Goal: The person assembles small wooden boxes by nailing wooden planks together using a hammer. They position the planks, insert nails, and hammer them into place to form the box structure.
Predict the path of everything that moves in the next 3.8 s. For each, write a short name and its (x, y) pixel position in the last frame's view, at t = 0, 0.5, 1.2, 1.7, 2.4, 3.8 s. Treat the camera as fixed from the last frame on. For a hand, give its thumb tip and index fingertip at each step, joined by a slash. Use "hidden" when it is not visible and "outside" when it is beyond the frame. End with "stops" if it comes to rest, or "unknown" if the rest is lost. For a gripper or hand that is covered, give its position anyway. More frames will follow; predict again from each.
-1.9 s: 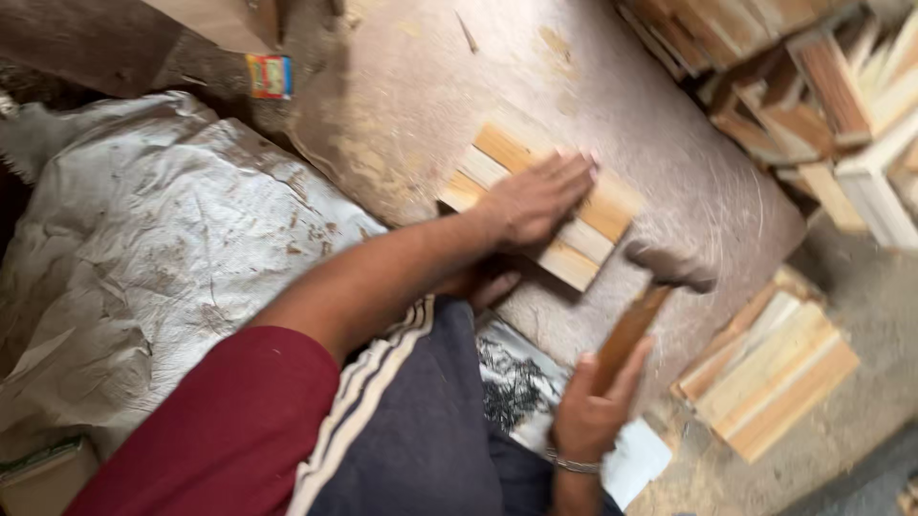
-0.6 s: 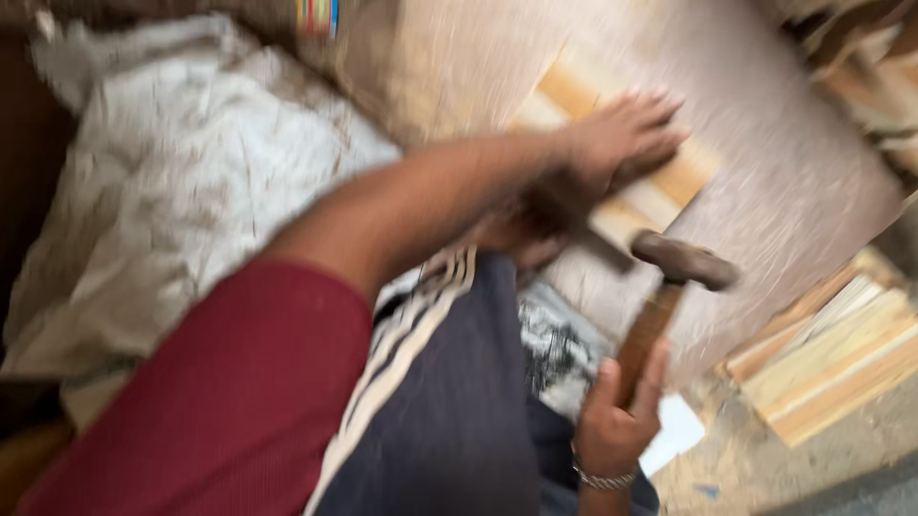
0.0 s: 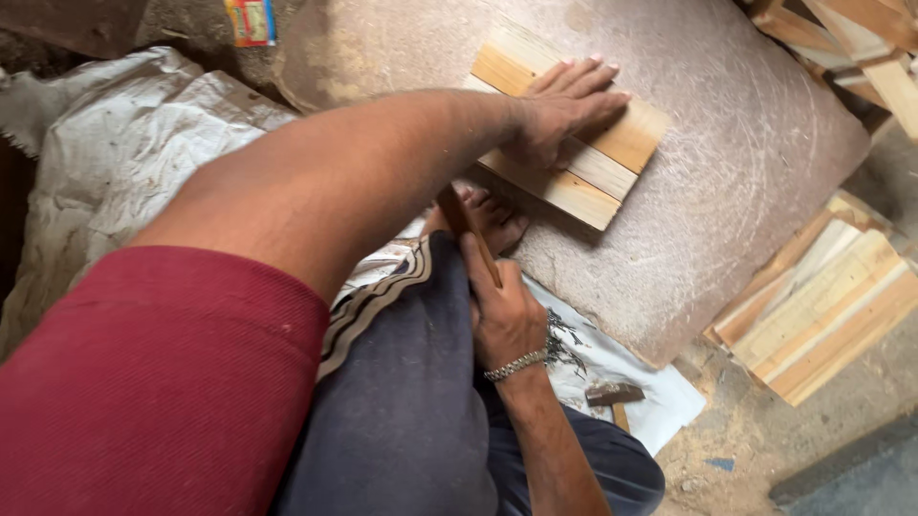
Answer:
small wooden box with striped plank top: (565, 126) (558, 125) (554, 130) (551, 127) (575, 129) (497, 116)
ball-peen hammer with wooden handle: (465, 229) (459, 200) (537, 305) (629, 317) (603, 296) (603, 296)
left hand: (552, 164)/(630, 94) (544, 162)/(620, 92) (545, 158)/(625, 83) (478, 40)/(475, 35) (528, 41)/(522, 47) (421, 50)/(418, 45)
right hand: (466, 277)/(470, 231) (466, 258)/(465, 210) (519, 341)/(567, 315) (593, 318)/(653, 311) (592, 237)/(628, 201) (568, 189)/(593, 181)

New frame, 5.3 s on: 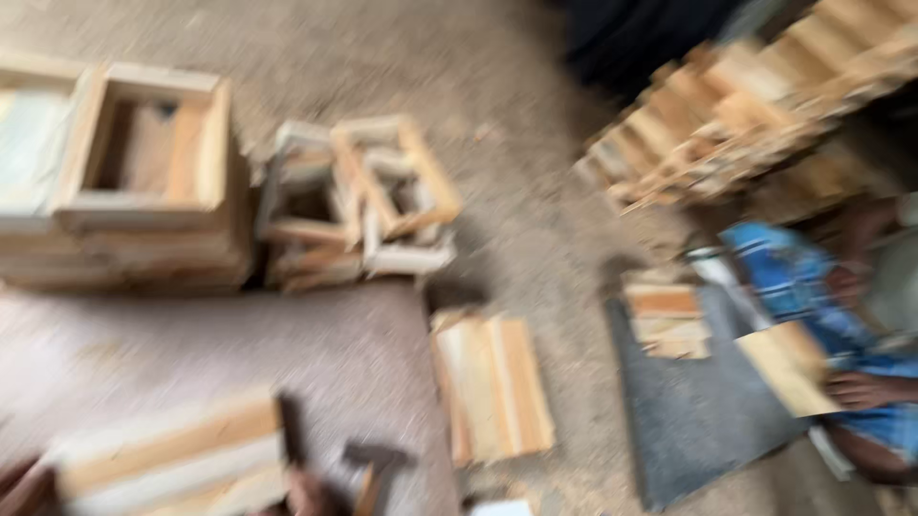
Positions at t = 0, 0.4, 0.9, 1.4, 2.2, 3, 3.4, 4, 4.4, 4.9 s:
ball-peen hammer with wooden handle: (367, 494) (367, 494) (367, 494) (367, 494) (367, 494) outside outside outside stops
right hand: (266, 473)/(290, 446) (253, 514)/(300, 469) outside/(287, 474) outside/(281, 478) outside outside outside (350, 512)/(358, 487) (280, 426)/(287, 410) (343, 505)/(361, 475)

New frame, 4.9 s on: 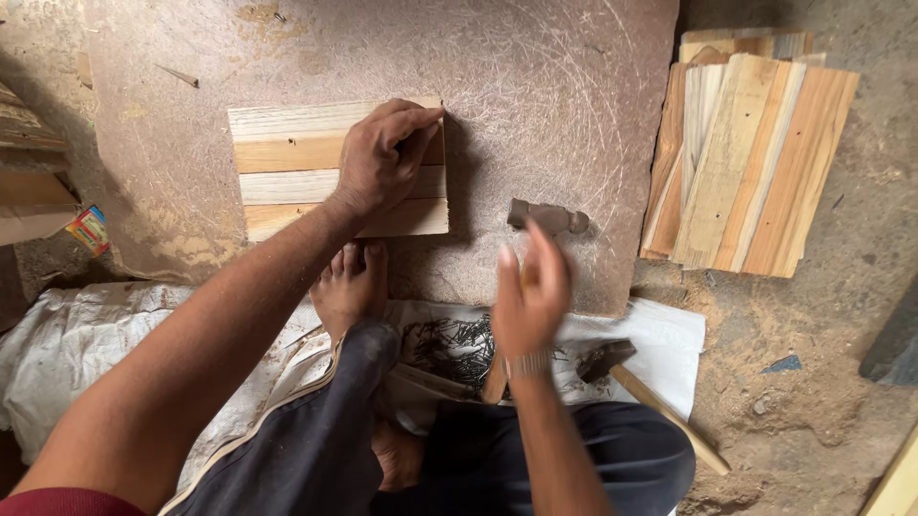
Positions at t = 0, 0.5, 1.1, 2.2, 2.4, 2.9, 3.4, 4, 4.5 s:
small wooden box with striped plank top: (339, 171) (350, 165) (356, 164) (366, 163) (365, 161) (364, 164) (352, 169) (341, 166) (335, 161)
ball-peen hammer with wooden handle: (531, 272) (538, 281) (514, 175) (708, 134) (564, 219) (555, 260) (536, 263) stops
left hand: (433, 125)/(438, 115) (454, 132)/(463, 112) (461, 131)/(425, 43) (442, 119)/(429, 59) (441, 117)/(429, 60) (440, 118)/(431, 75) (269, 113)/(262, 112) (233, 109)/(233, 100) (447, 368)/(450, 361)
right hand: (500, 251)/(524, 229) (514, 321)/(528, 300) (518, 255)/(544, 204) (602, 243)/(655, 211) (540, 261)/(576, 243) (539, 302)/(581, 261) (445, 256)/(472, 226) (432, 247)/(462, 221) (528, 322)/(554, 301)

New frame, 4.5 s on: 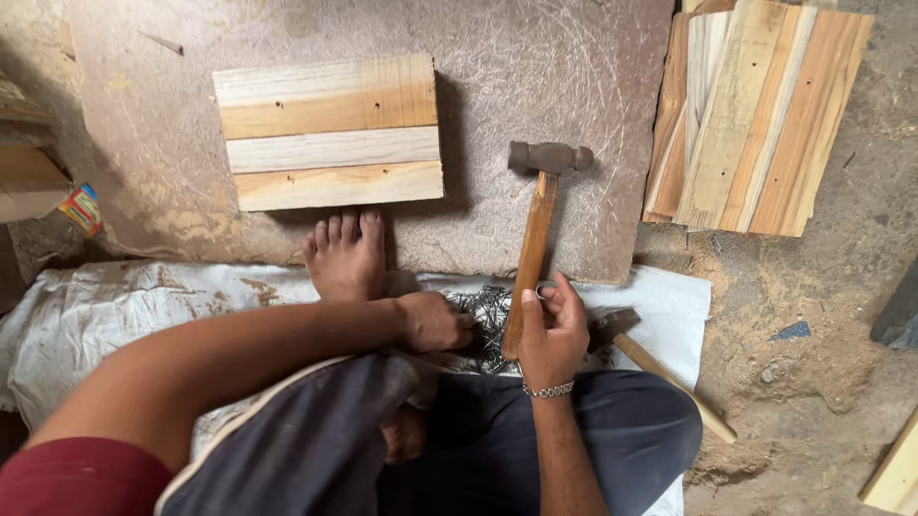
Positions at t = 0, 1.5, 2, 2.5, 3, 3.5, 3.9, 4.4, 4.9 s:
small wooden box with striped plank top: (328, 133) (334, 138) (334, 137) (333, 134) (339, 131) (353, 130) (355, 129) (361, 127) (365, 124)
ball-peen hammer with wooden handle: (535, 234) (535, 234) (535, 234) (535, 234) (538, 235) (499, 220) (516, 202) (577, 200) (699, 222)
left hand: (449, 346)/(453, 339) (392, 143)/(386, 138) (424, 143)/(425, 140) (436, 131)/(437, 129) (438, 133)/(441, 128) (451, 143)/(432, 64) (453, 144)/(428, 56) (432, 126)/(417, 46) (437, 122)/(428, 62)
right hand: (530, 294)/(556, 273) (436, 153)/(452, 144) (436, 152)/(450, 150) (484, 213)/(493, 198) (523, 293)/(525, 279) (503, 299)/(542, 247) (505, 294)/(538, 247) (535, 302)/(574, 274) (575, 298)/(634, 281)

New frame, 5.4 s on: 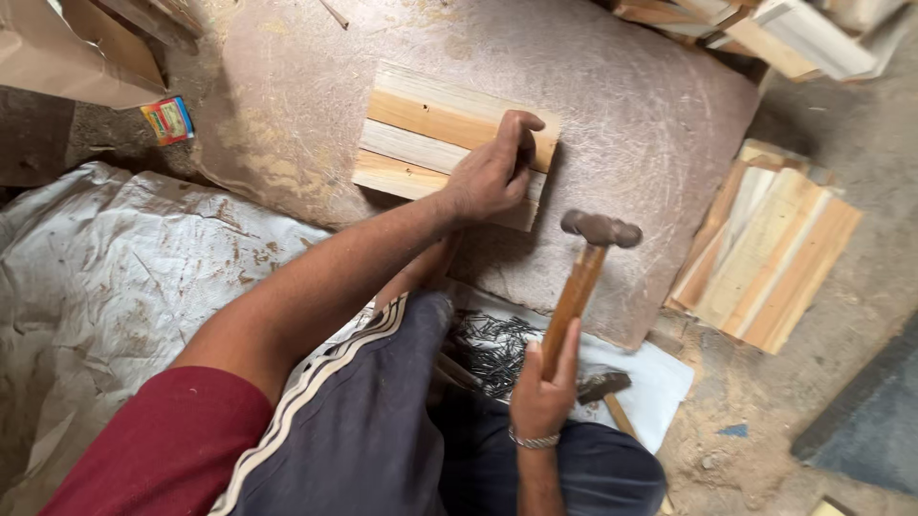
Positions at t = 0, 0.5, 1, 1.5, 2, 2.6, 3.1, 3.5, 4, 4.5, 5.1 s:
small wooden box with striped plank top: (456, 145) (443, 146) (443, 146) (436, 129) (443, 125) (443, 125) (436, 125) (442, 126) stops
ball-peen hammer with wooden handle: (574, 298) (576, 303) (590, 296) (590, 296) (590, 296) (590, 296) (590, 296) (587, 305) (602, 292) (620, 264) (606, 281)
left hand: (521, 164)/(535, 122) (462, 365)/(465, 362) (459, 356)/(458, 355) (458, 349)/(452, 340) (498, 195)/(494, 183) (495, 180)/(495, 182) (507, 173)/(513, 172) (514, 174)/(520, 173) (525, 189)/(538, 153) (523, 193)/(542, 116) (503, 170)/(531, 110)
right hand: (539, 339)/(583, 313) (539, 344)/(575, 324) (527, 293)/(547, 278) (510, 207)/(517, 203) (528, 273)/(539, 259) (555, 356)/(560, 345) (553, 363)/(564, 353) (540, 354)/(536, 339) (549, 349)/(596, 319) (558, 330)/(602, 305) (558, 329)/(596, 308)

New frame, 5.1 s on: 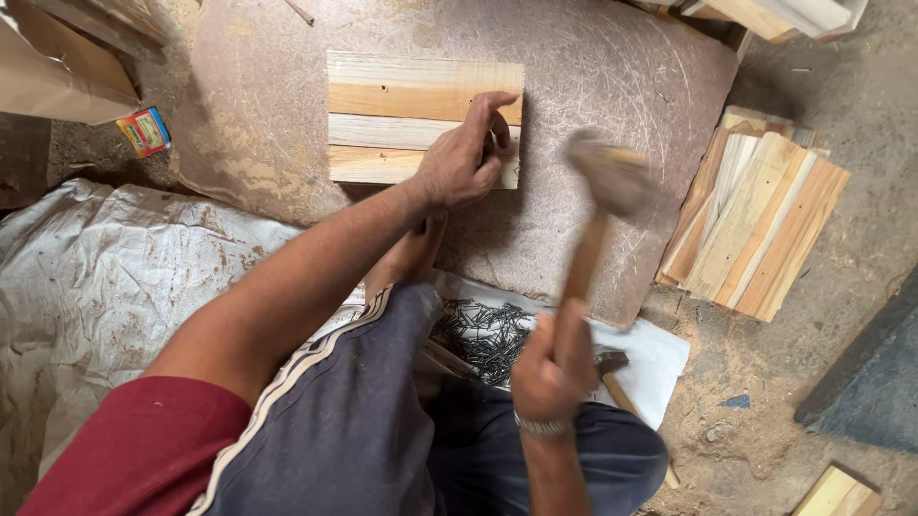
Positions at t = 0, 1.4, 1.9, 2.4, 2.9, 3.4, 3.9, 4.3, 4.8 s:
small wooden box with striped plank top: (425, 119) (456, 122) (442, 117) (445, 120) (443, 120) (442, 121) (444, 122) (439, 120) (437, 120)
ball-peen hammer with wooden handle: (585, 258) (416, 248) stops
left hand: (485, 157)/(507, 93) (375, 49)/(374, 46) (374, 61)/(380, 60) (378, 66)/(383, 55) (377, 65)/(380, 51) (378, 68)/(380, 55) (370, 65)/(370, 49) (430, 243)/(436, 210) (432, 224)/(430, 205)
right hand: (548, 312)/(583, 287) (466, 228)/(467, 203) (394, 188)/(393, 160) (398, 179)/(397, 165) (398, 179)/(398, 163) (387, 183)/(396, 166) (394, 179)/(397, 111) (395, 174)/(403, 116) (398, 175)/(402, 115)

